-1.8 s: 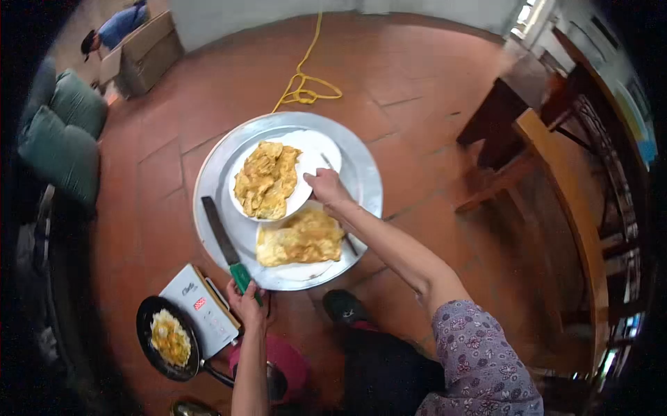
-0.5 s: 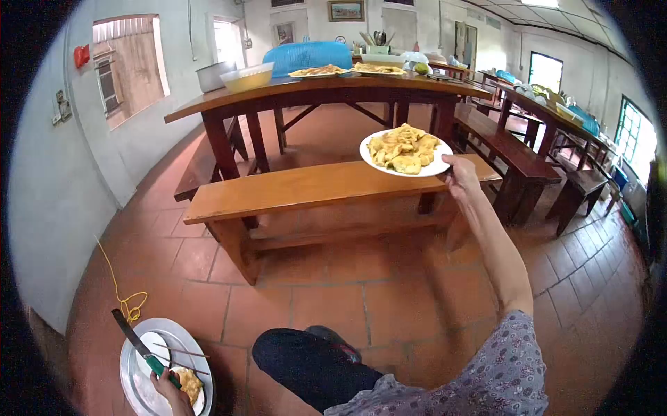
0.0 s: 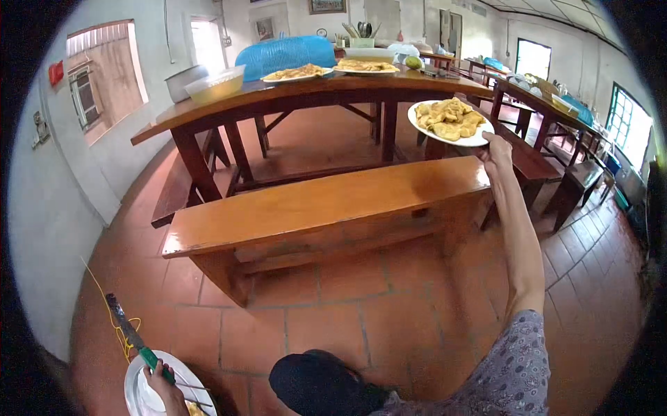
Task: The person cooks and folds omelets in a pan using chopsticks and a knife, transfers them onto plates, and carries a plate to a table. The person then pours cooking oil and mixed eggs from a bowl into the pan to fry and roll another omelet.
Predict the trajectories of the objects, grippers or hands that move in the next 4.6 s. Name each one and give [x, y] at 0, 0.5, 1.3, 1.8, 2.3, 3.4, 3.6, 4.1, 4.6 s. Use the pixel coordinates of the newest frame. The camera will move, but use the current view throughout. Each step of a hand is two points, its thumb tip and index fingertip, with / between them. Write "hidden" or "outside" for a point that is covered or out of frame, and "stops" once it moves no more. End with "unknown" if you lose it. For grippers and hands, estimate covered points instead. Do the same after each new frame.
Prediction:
white plate with folded omelet pieces: [450, 122] [486, 161] [496, 145] [484, 127] [477, 119] [476, 109] [476, 115] stops
long knife with green handle: [135, 340] [132, 395] [127, 387] [129, 384] [136, 379] [137, 366] [126, 376] [115, 360] [127, 313]
left hand: [159, 379]/[151, 376] [155, 412]/[148, 409] [149, 407]/[144, 403] [154, 406]/[148, 401] [160, 402]/[154, 397] [162, 392]/[158, 388] [156, 399]/[151, 394] [158, 401]/[149, 386] [187, 411]/[167, 388]
right hand: [482, 154]/[480, 152] [523, 180]/[519, 174] [540, 152]/[539, 152] [516, 137]/[522, 132] [504, 127]/[507, 116] [507, 134]/[509, 138] [509, 144]/[511, 145] [493, 153]/[500, 151] [500, 153]/[505, 138]

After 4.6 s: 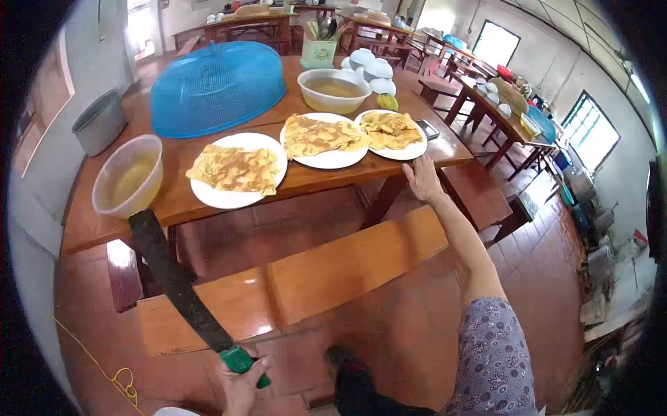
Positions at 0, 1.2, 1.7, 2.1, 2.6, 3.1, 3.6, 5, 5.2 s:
long knife with green handle: [198, 315] [373, 122] [409, 209] [351, 384] outside outside outside outside outside
left hand: [259, 359]/[243, 350] [396, 152]/[385, 147] [407, 232]/[394, 230] [369, 414]/outside outside outside outside outside outside
right hand: [409, 166]/[414, 154] [417, 128]/[421, 113] [428, 131]/[434, 121] [415, 283]/[406, 278] outside outside outside outside outside

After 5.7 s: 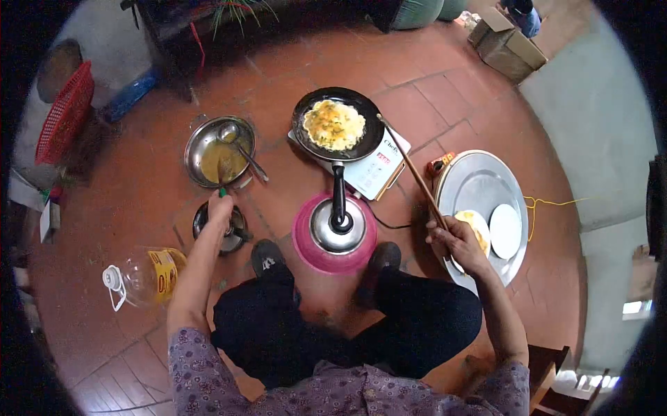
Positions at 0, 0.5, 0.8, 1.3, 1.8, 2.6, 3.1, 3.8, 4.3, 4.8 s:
pair of wooden chopsticks: [414, 173] [343, 163] [348, 177] [381, 122] [408, 137] [385, 126] [385, 128] [383, 145] [358, 146] [361, 137]
left hand: [229, 199]/[228, 194] [310, 176]/[313, 180] [339, 163]/[347, 172] [343, 201]/[329, 201] [332, 206]/[324, 206] [320, 192]/[310, 190] [316, 190]/[306, 188] stops
right hand: [437, 229]/[431, 226] [374, 203]/[365, 209] [383, 194]/[371, 191] [406, 135]/[404, 130] [438, 136]/[428, 137] [408, 127]/[401, 124] [407, 132]/[401, 129] [400, 150]/[397, 147] [374, 152]/[370, 148] [382, 144]/[376, 142]

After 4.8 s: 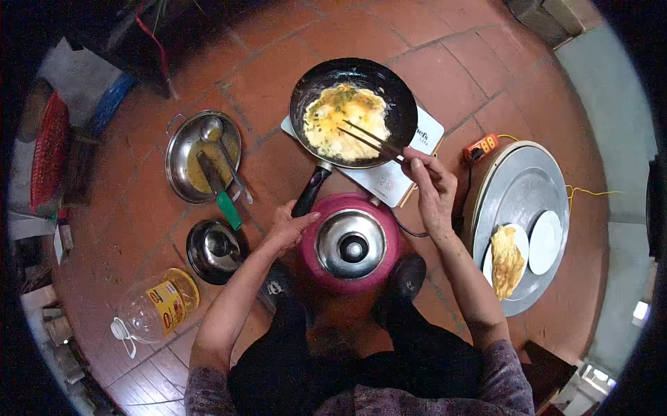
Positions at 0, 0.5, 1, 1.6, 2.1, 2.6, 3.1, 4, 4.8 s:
pair of wooden chopsticks: [380, 145] [403, 159] [413, 151] [372, 121] [353, 124] [374, 121] [383, 131] [376, 161] [348, 125]
right hand: [413, 162]/[404, 155] [434, 172]/[427, 163] [440, 169]/[436, 161] [378, 169]/[371, 155] [353, 178]/[344, 163] [378, 166]/[373, 152] [398, 164]/[395, 154] [393, 195]/[389, 185] [354, 170]/[349, 159]

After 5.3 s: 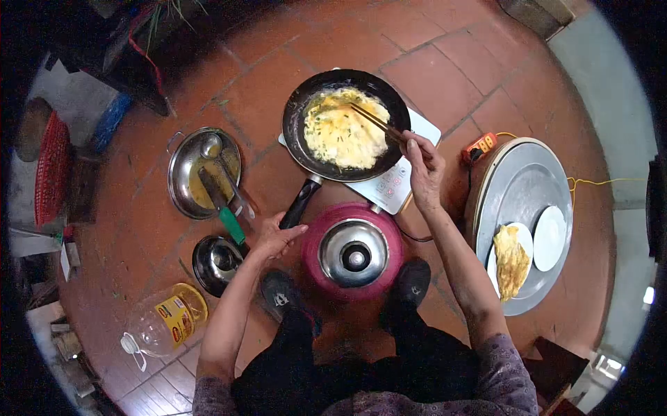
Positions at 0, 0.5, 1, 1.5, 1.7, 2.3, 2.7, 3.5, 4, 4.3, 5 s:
pair of wooden chopsticks: [384, 127] [389, 129] [384, 129] [411, 135] [405, 138] [399, 144] [397, 142] [394, 144] [392, 145] [395, 144] [404, 134]
left hand: [305, 226]/[296, 220] [302, 232]/[291, 220] [302, 232]/[293, 221] [301, 230]/[292, 224] [302, 231]/[293, 226] [315, 232]/[313, 232] [333, 247]/[327, 238] [334, 253]/[325, 235] [341, 252]/[335, 237] [351, 254]/[345, 238] [325, 241]/[314, 226]
right hand: [407, 144]/[401, 136] [423, 140]/[414, 135] [420, 140]/[412, 135] [453, 155]/[446, 148] [451, 158]/[442, 152] [446, 161]/[437, 154] [445, 160]/[435, 154] unknown

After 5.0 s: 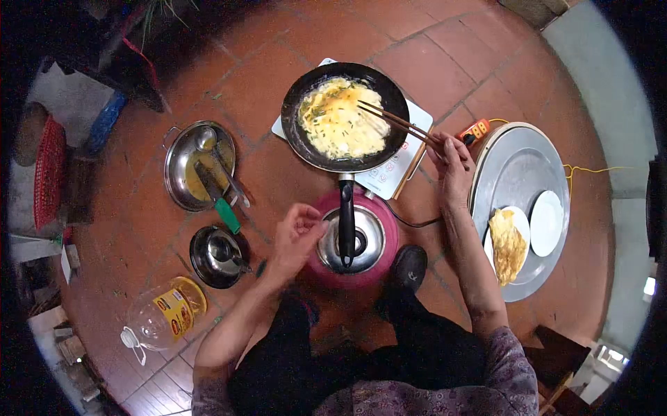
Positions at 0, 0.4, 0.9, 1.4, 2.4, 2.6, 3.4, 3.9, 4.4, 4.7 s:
pair of wooden chopsticks: [401, 124] [415, 120] [413, 220] [427, 215] [453, 206] [480, 207] [430, 122] [363, 139] [354, 141] [346, 136]
round runny omelet with herbs: [344, 119] [344, 119] [333, 129] [330, 125] [341, 132] [341, 132] [338, 151] [330, 134] [329, 132] [323, 132]
left hand: [329, 231]/[317, 217] outside outside outside unknown
right hand: [452, 141]/[444, 135] [457, 123]/[444, 114] [342, 230]/[344, 210] [328, 232]/[335, 205] [389, 175]/[400, 164] [400, 166]/[411, 156] [457, 78]/[448, 87] [377, 111]/[381, 118] [357, 119]/[366, 123] [358, 104]/[357, 113]

